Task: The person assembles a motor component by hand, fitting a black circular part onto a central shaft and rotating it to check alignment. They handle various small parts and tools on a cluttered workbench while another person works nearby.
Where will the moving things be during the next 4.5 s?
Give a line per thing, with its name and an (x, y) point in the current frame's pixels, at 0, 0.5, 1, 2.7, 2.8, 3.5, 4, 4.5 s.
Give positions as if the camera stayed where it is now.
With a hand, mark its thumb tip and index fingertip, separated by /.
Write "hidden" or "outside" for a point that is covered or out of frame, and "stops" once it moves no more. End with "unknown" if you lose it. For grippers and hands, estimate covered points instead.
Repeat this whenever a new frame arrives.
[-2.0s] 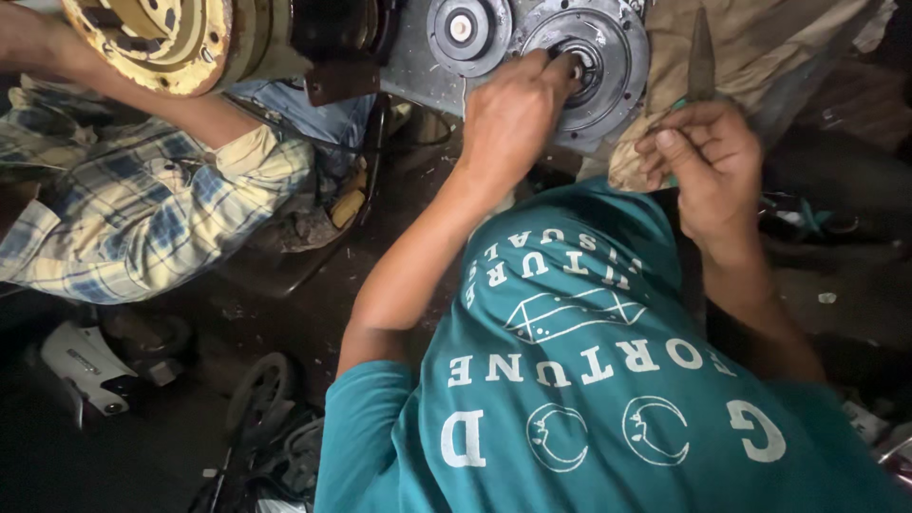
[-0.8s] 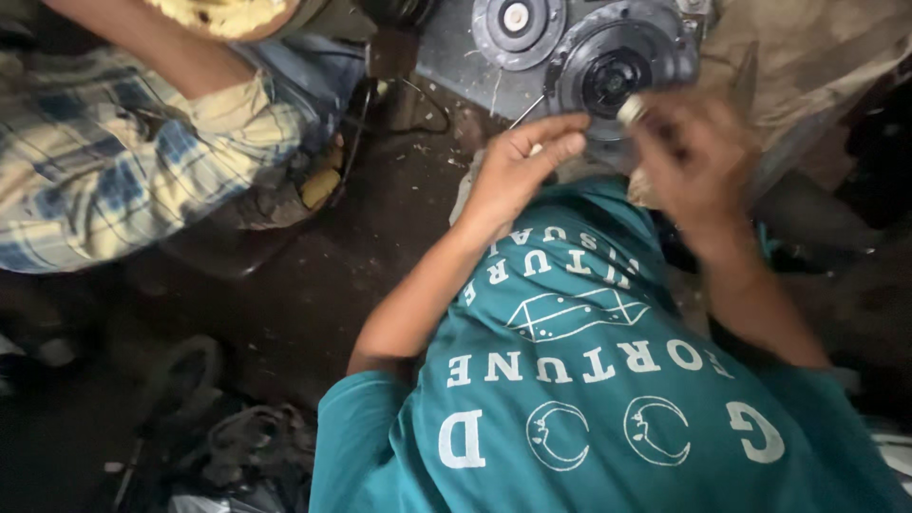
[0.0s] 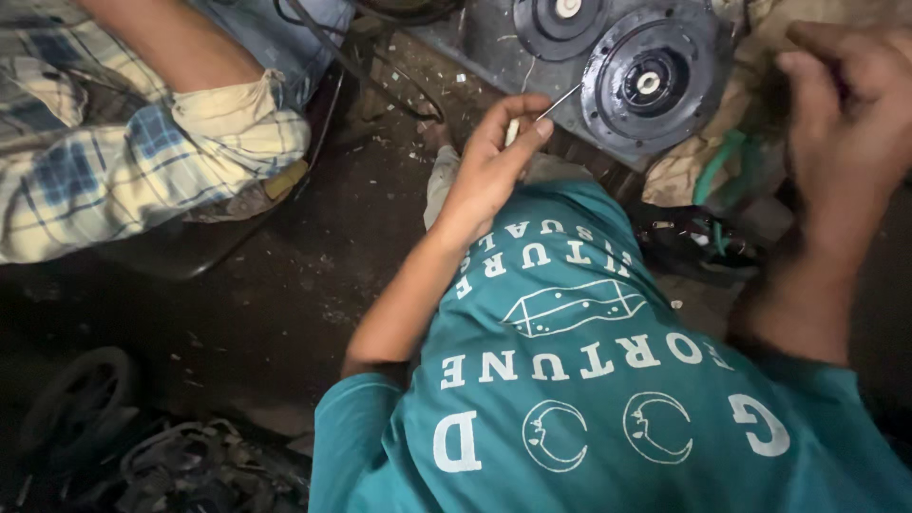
large black flanged housing plate: (650, 81) (637, 90) (690, 89) (748, 58) (758, 52) (734, 43) stops
black impeller rotor with white hub: (564, 16) (564, 16) (564, 16) (564, 16) (564, 16) (612, 19) (626, 33) (632, 35)
small white bushing: (648, 83) (634, 90) (680, 93) (737, 64) (746, 58) (725, 49) (714, 47) (717, 45)
left hand: (545, 129)/(548, 106) (574, 114)/(572, 118) (594, 117)/(601, 125) outside (544, 3)/outside (562, 38)/outside (589, 85)/outside (610, 99)/outside
right hand: (778, 86)/(787, 59) (693, 121)/(703, 103) (760, 129)/(753, 63) (800, 115)/(823, 52) (805, 113)/(827, 53) (772, 97)/(790, 57) (764, 88)/(775, 59) (766, 87)/(781, 68)

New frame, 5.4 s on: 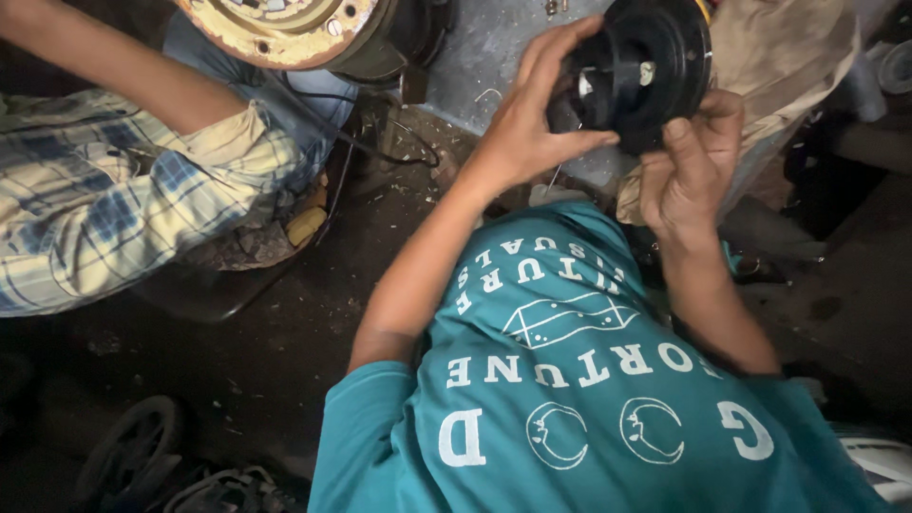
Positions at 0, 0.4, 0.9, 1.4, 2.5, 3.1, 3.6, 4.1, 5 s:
large black flanged housing plate: (661, 68) (668, 66) (683, 55) (703, 46) (710, 80) (739, 66) (763, 44) (743, 40) (740, 35)
black impeller rotor with white hub: (596, 81) (606, 81) (608, 91) (617, 96) (647, 111) (749, 84) (774, 61) (757, 59) (786, 61)
small white shaft pin: hidden hidden hidden hidden hidden hidden (753, 3) (735, 57) (746, 46)
left hand: (612, 145)/(590, 20) (626, 146)/(606, 17) (642, 146)/(612, 12) (659, 149)/(626, 28) (665, 159)/(661, 22) outside (740, 1)/outside (721, 68)/(740, 39) (720, 61)/outside
right hand: (673, 123)/(698, 101) (680, 127)/(699, 104) (704, 126)/(712, 79) (730, 125)/(712, 63) (702, 156)/(735, 126) (764, 92)/(774, 50) (773, 81)/(800, 26) (754, 73)/(783, 25) (762, 62)/(759, 17)

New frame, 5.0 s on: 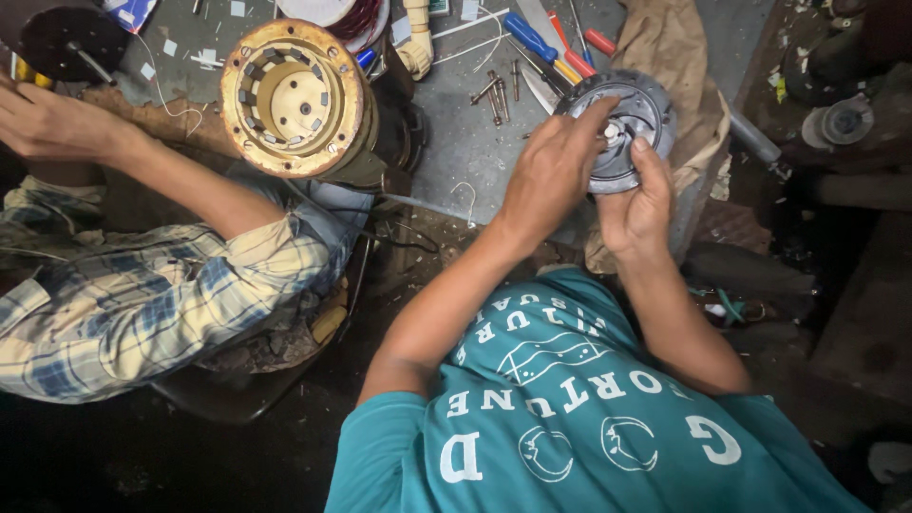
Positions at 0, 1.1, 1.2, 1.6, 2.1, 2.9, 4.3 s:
large black flanged housing plate: (620, 128) (623, 124) (614, 131) (604, 148) (645, 150) (655, 173) (593, 182)
black impeller rotor with white hub: (616, 135) (616, 129) (610, 135) (603, 153) (636, 159) (641, 185) (589, 192)
small white shaft pin: (610, 133) (597, 137) (588, 148) (564, 155) (620, 161) (634, 188) hidden
left hand: (600, 145)/(611, 95) (599, 150)/(590, 136) (589, 157)/(580, 145) (566, 163)/(569, 143) (619, 165)/(617, 148) (626, 205)/(636, 188) (584, 204)/(584, 183)
right hand: (639, 142)/(630, 115) (634, 138)/(621, 122) (626, 143)/(612, 127) (620, 163)/(610, 143) (654, 174)/(670, 142) (656, 202)/(685, 159) (606, 198)/(610, 160)

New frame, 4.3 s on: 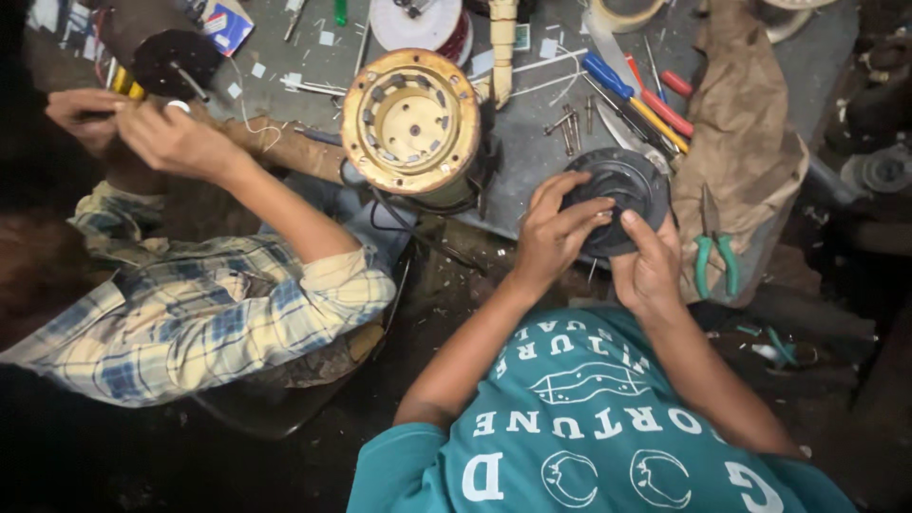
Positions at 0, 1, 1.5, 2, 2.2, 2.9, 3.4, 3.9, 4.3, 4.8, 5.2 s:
large black flanged housing plate: (616, 200) (622, 197) (632, 203) (648, 220) (648, 225) (662, 233) (672, 242) (641, 225) (632, 221) (639, 220) (658, 211)
black impeller rotor with white hub: (611, 208) (608, 204) (624, 209) (648, 228) (651, 229) (653, 259) (662, 275) (631, 249) (613, 233) (561, 213) (550, 200)
small white bushing: hidden hidden hidden hidden hidden hidden hidden hidden hidden (629, 223) (651, 216)
left hand: (606, 219)/(607, 199) (621, 247)/(577, 172) (635, 259)/(578, 175) (674, 304)/(585, 192) (673, 311)/(585, 193) (639, 333)/(581, 215) (641, 341)/(590, 228) (616, 327)/(563, 228) (626, 296)/(557, 193) (591, 261)/(546, 181) (536, 227)/(556, 211)
right hand: (628, 214)/(633, 180) (653, 205)/(647, 181) (673, 215)/(657, 181) (731, 233)/(677, 203) (734, 231)/(678, 198) (739, 291)/(685, 221) (747, 307)/(698, 235) (691, 260)/(659, 206) (669, 248)/(659, 205) (695, 241)/(671, 198) (709, 245)/(690, 200)

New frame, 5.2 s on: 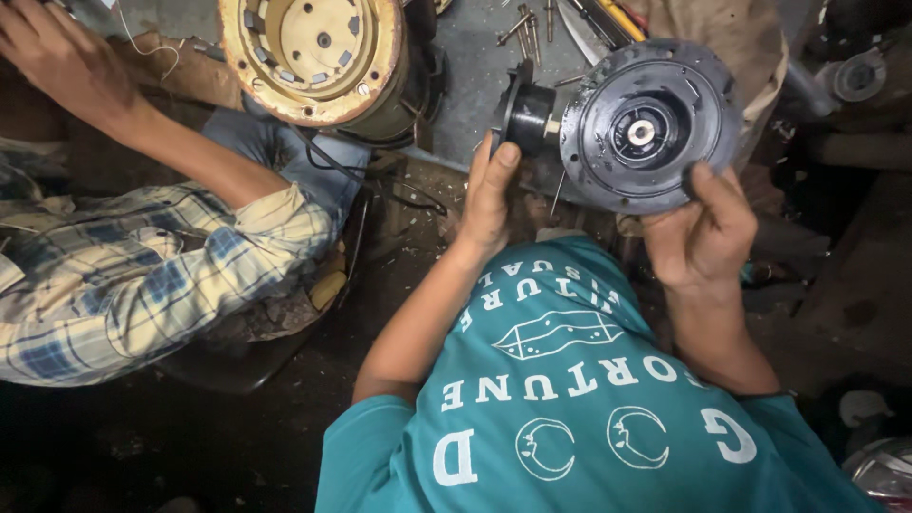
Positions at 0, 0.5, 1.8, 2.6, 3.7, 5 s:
large black flanged housing plate: (650, 127) (674, 136) (678, 168) (635, 138) (639, 137) (639, 126)
black impeller rotor with white hub: (524, 117) (523, 132) (550, 113) (539, 129) stops
small white bushing: (641, 133) (661, 141) hidden (624, 142) (626, 143) (629, 133)
left hand: (509, 151)/(532, 130) (506, 159)/(527, 156) (558, 150)/(503, 93) (631, 179)/(651, 143) (592, 178)/(580, 169) (511, 202)/(498, 201)
right hand: (705, 166)/(686, 112) (692, 203)/(711, 131) (738, 186)/(696, 163) (678, 181)/(670, 127) (676, 183)/(679, 126) (674, 171)/(672, 121)

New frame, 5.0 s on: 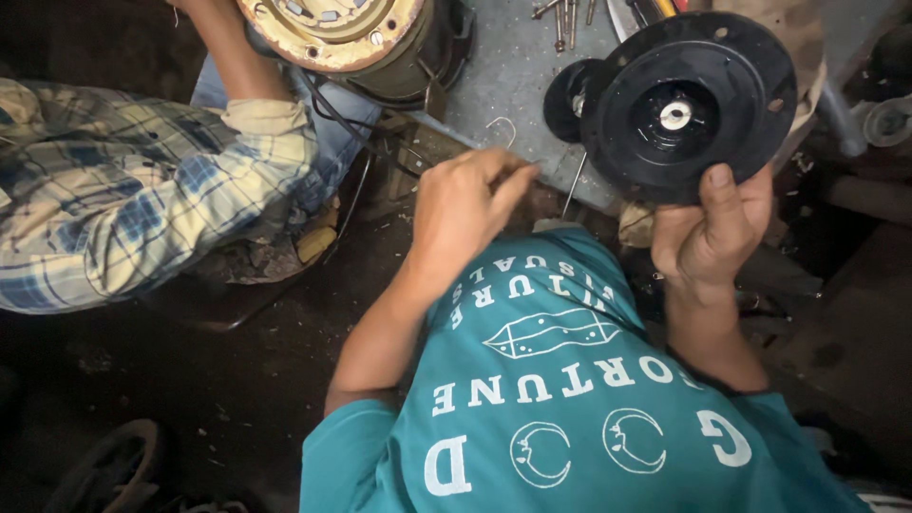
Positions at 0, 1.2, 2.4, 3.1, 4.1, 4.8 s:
large black flanged housing plate: (688, 108) (644, 115) (649, 107) (648, 95) (631, 98) (632, 87)
small white bushing: (675, 115) (633, 120) (635, 112) (632, 105) (620, 104) (626, 92)
left hand: (528, 172)/(514, 169) (627, 229)/(617, 136) (649, 207)/(639, 130) (623, 177)/(618, 132) (611, 162)/(612, 136) (630, 149)/(625, 127)
right hand: (716, 166)/(725, 109) (662, 174)/(685, 114) (680, 171)/(671, 98) (685, 152)/(669, 87) (658, 154)/(657, 90) (658, 145)/(666, 88)

